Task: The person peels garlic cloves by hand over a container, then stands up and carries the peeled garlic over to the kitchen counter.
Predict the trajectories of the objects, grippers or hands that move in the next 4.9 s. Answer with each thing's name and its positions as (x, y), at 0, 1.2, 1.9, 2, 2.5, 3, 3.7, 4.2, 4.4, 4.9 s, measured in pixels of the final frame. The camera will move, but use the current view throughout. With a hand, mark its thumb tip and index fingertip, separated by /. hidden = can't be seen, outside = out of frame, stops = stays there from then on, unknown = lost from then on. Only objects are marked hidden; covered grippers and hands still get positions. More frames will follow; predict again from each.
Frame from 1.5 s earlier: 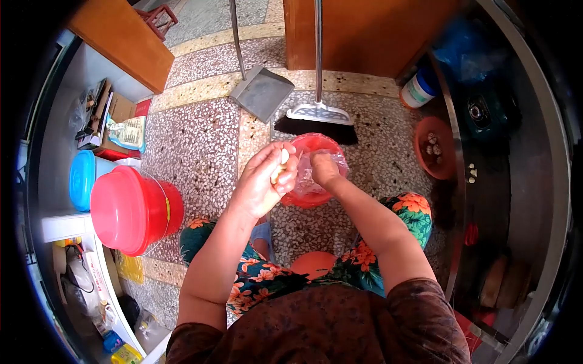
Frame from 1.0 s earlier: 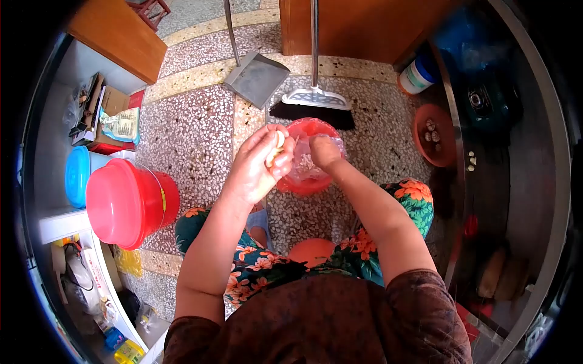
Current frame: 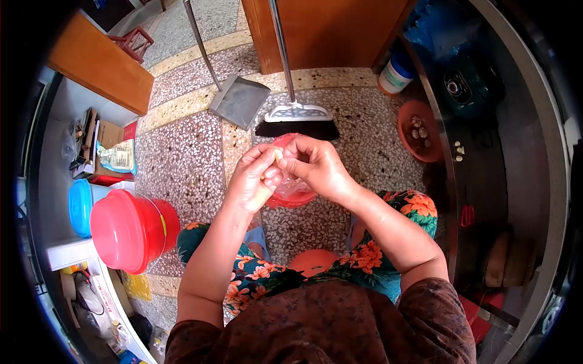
handful of peeled garlic cloves: (275, 158) (265, 158) (266, 156) (267, 156) (267, 158) (264, 162) (261, 161) (253, 163) (258, 169) (284, 169)
left hand: (270, 151)/(274, 151) (273, 151)/(276, 153) (274, 152)/(276, 152) (276, 152)/(276, 152) (263, 147)/(268, 149) (255, 142)/(268, 146) (243, 138)/(263, 137) (244, 139)/(255, 140) (254, 142)/(263, 146) (283, 143)/(290, 150)
right hand: (279, 162)/(286, 165) (281, 157)/(289, 166) (282, 154)/(289, 162) (283, 155)/(289, 163) (285, 150)/(289, 161) (291, 144)/(293, 154) (297, 144)/(299, 148) (297, 153)/(297, 148) (323, 142)/(324, 132) (462, 149)/(468, 148)

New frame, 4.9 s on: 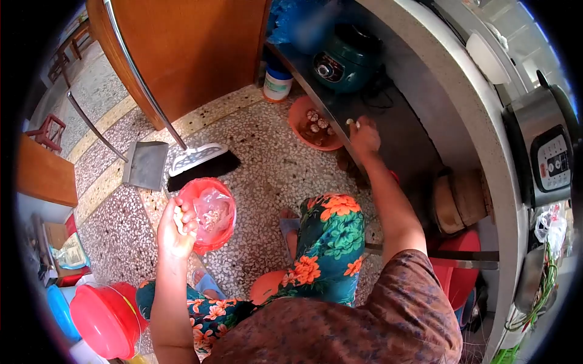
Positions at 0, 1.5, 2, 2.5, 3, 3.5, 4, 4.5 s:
handful of peeled garlic cloves: (179, 219) (181, 215) (202, 225) hidden hidden hidden hidden hidden
small cluster of garlic cloves: (353, 123) (347, 124) (213, 191) (208, 208) (204, 222) (209, 221) (233, 198) (283, 129)
small red bin with plastic liner: (207, 214) (207, 214) (207, 214) (207, 214) (207, 214) (216, 204) (256, 175) (257, 168)
left hand: (170, 197)/(177, 202) (172, 195)/(180, 199) (191, 206)/(199, 206) (184, 221)/(191, 216) (174, 218)/(181, 219) (199, 226)/(201, 226) (255, 221)/(256, 223) (237, 216)/(241, 221)
right hand: (351, 125)/(358, 120) (350, 117)/(343, 117) (200, 181)/(194, 191) (172, 225)/(173, 226) (188, 210)/(187, 214) (200, 214)/(200, 218) (220, 182)/(217, 184) (277, 112)/(269, 115)

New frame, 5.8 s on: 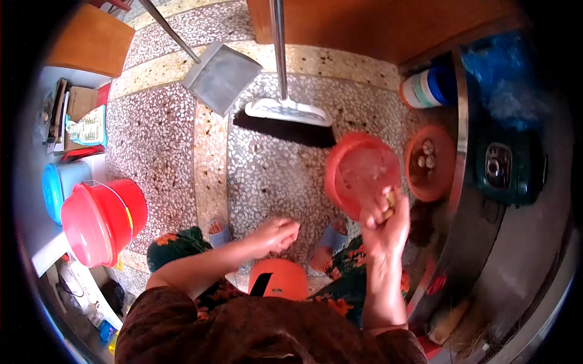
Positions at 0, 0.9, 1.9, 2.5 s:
small cluster of garlic cloves: (389, 204) outside hidden hidden
left hand: (299, 225)/(292, 239) (209, 354)/(207, 359) unknown
right hand: (399, 188)/(389, 193) outside unknown

